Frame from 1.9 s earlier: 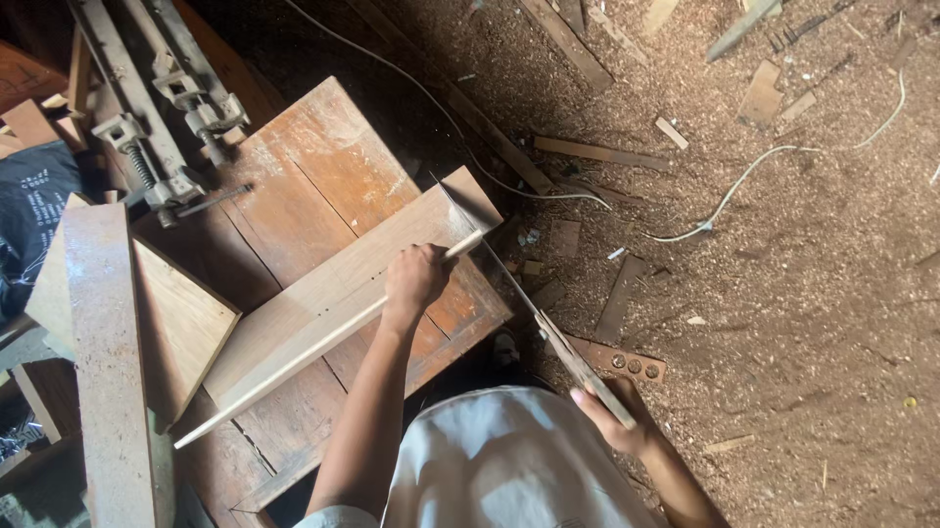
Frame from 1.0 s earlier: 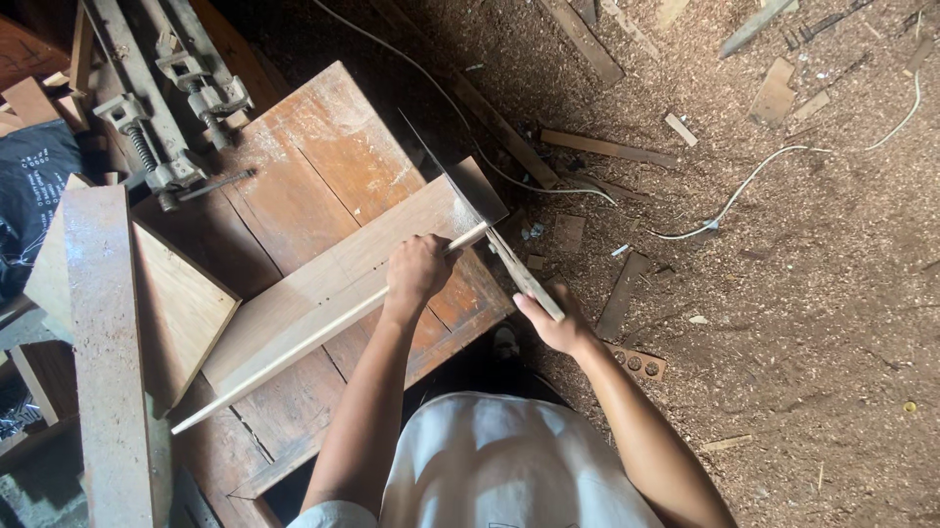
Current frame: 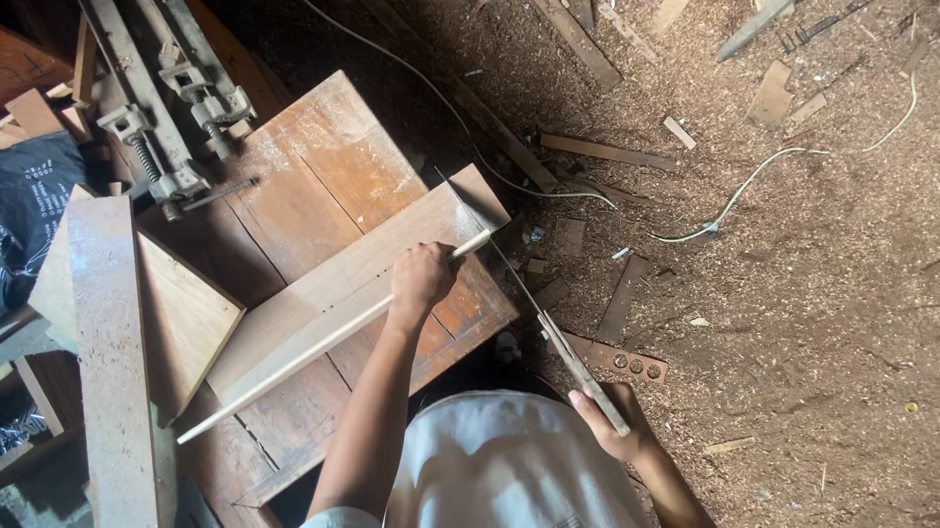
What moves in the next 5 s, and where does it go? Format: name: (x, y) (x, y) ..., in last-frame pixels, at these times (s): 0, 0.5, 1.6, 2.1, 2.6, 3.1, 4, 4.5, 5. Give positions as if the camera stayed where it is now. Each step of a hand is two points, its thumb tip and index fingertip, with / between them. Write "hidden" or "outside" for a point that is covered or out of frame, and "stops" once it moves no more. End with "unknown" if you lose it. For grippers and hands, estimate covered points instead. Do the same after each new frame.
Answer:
hand saw with wooden handle: (539, 312) (514, 265) (492, 241) (526, 294) (538, 303) (505, 250) (538, 295) (525, 279) (493, 237)
right hand: (577, 392)/(592, 417) (553, 351)/(567, 373) (530, 315)/(549, 339) (560, 382)/(584, 406) (576, 390)/(599, 411) (542, 331)/(559, 356) (582, 373)/(601, 398) (571, 357)/(588, 376) (538, 314)/(559, 335)

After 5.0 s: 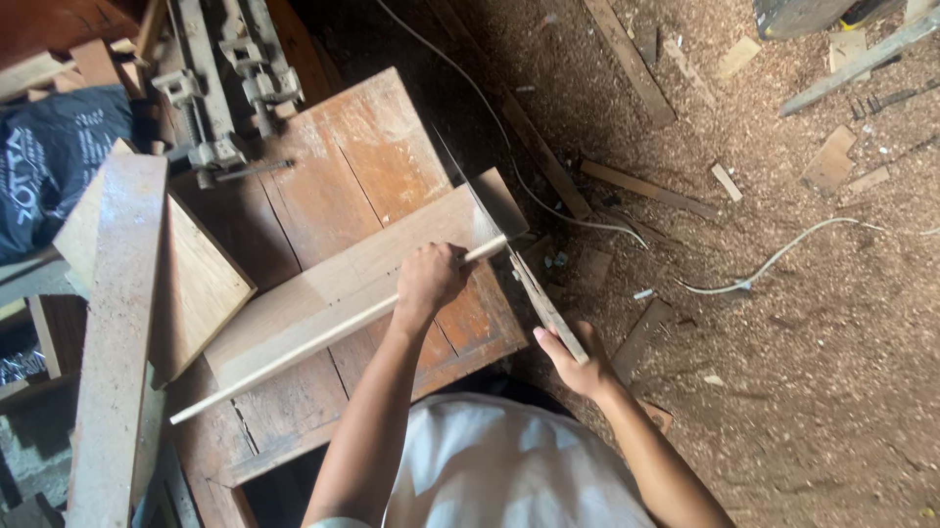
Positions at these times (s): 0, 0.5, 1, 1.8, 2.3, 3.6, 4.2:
hand saw with wooden handle: (510, 249) (511, 249) (542, 303) (517, 256) (546, 307) (549, 312) (549, 316)
right hand: (542, 334)/(560, 359) (540, 328)/(556, 353) (572, 389)/(586, 418) (551, 336)/(566, 362) (574, 386)/(592, 416) (580, 400)/(594, 427) (583, 405)/(600, 433)

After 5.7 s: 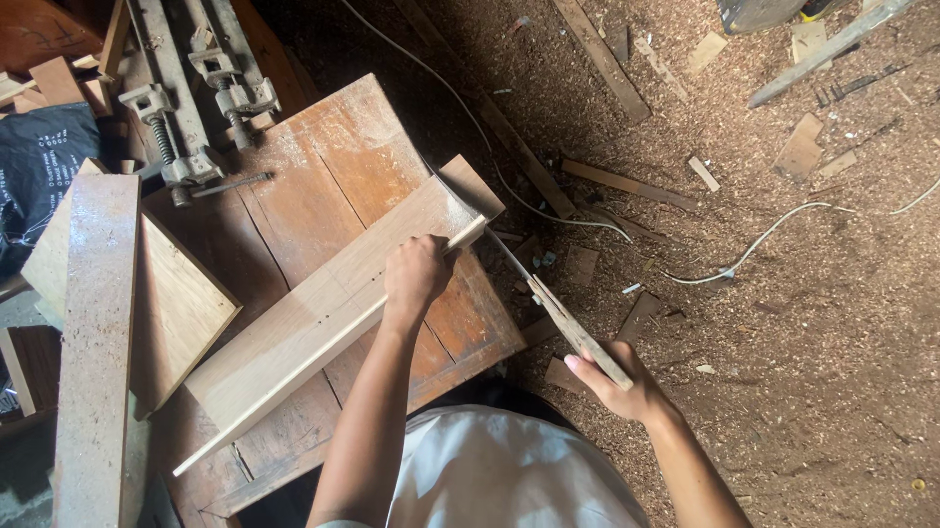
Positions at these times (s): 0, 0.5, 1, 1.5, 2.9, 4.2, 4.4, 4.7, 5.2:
hand saw with wooden handle: (527, 276) (504, 259) (535, 311) (533, 305) (492, 239) (484, 236) (501, 273) (494, 260) (520, 294)
L-shaped wooden board assembly: (342, 302) (338, 291) (343, 293) (339, 294) (335, 275) (326, 279) (325, 279) (324, 280) (333, 274)
left hand: (460, 249)/(438, 259) (466, 263)/(451, 268) (466, 266)/(453, 272) (465, 267)/(449, 271) (443, 248)/(435, 194) stops
right hand: (578, 364)/(602, 386) (542, 347)/(560, 370) (573, 399)/(593, 424) (571, 392)/(587, 416) (533, 323)/(534, 338) (517, 317)/(522, 339) (536, 357)/(543, 376) (528, 340)/(539, 362) (549, 382)/(555, 393)

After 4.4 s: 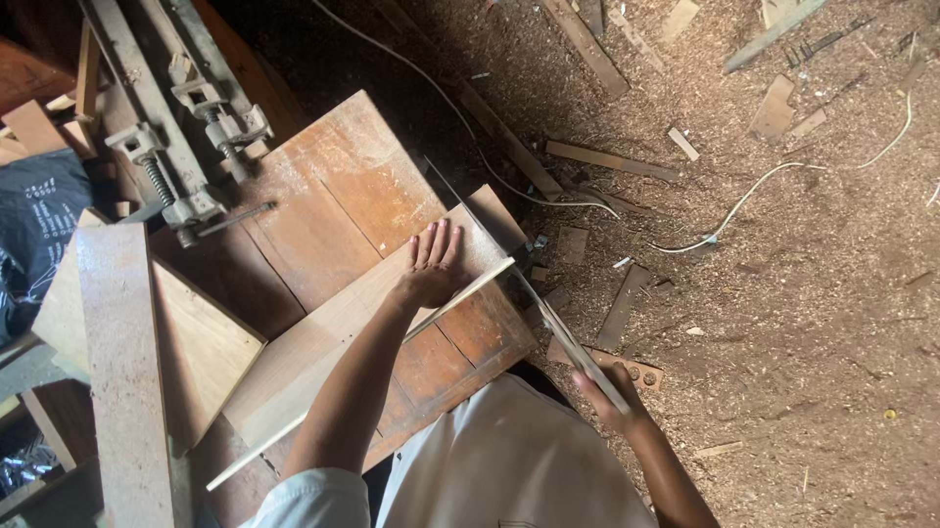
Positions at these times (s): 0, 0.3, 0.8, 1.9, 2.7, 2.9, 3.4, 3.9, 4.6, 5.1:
hand saw with wooden handle: (535, 296) (524, 282) (556, 316) (558, 335) (528, 280) (524, 275) (514, 257) (548, 302) (517, 262) (532, 285)
right hand: (579, 375)/(586, 390) (568, 358)/(579, 375) (595, 399)/(600, 406) (604, 417)/(612, 435) (569, 359)/(580, 377) (570, 357)/(581, 377) (559, 329)/(571, 347) (597, 379)/(612, 403) (567, 334)/(583, 357) (582, 352)/(588, 368)

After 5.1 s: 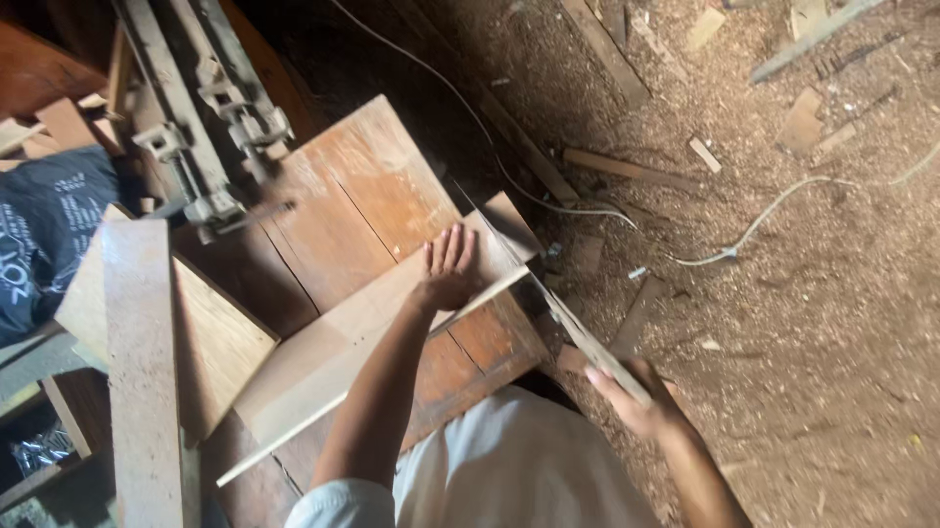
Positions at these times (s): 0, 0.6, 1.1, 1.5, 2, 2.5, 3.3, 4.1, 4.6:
hand saw with wooden handle: (546, 293) (529, 263) (532, 269) (568, 323) (562, 311) (535, 269) (573, 321) (536, 270) (550, 290)
right hand: (596, 364)/(602, 381) (576, 336)/(584, 357) (577, 347)/(589, 370) (617, 413)/(631, 443) (616, 397)/(636, 422) (581, 356)/(593, 379) (623, 413)/(642, 439) (577, 347)/(596, 374) (597, 369)/(606, 392)

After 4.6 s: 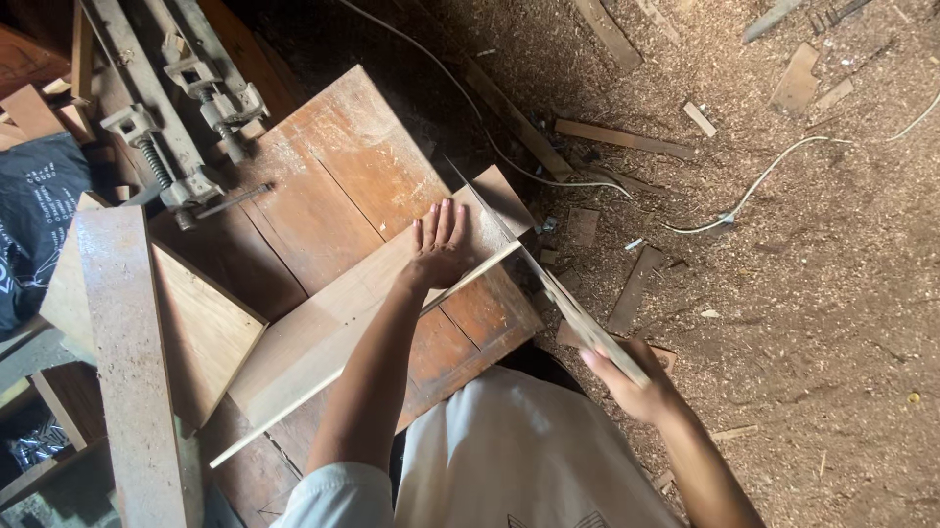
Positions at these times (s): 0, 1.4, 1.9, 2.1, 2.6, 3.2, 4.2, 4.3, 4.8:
hand saw with wooden handle: (542, 274) (559, 295) (540, 271) (556, 293) (563, 307) (568, 305) (552, 286) (571, 309) (559, 293)
L-shaped wooden board assembly: (374, 305) (371, 301) (375, 305) (374, 307) (386, 327) (383, 316) (376, 313) stops
left hand: (475, 257)/(463, 204) (480, 265)/(465, 274) (495, 269)/(470, 273) (494, 271)/(476, 271) (502, 283)/(493, 282) (500, 274)/(483, 277) (495, 270)/(480, 280) stops
right hand: (591, 353)/(600, 375) (606, 374)/(619, 399) (587, 350)/(594, 368) (604, 376)/(619, 401) (604, 376)/(614, 392) (612, 380)/(624, 403) (592, 356)/(593, 368) (613, 381)/(618, 402) (603, 363)/(602, 378)

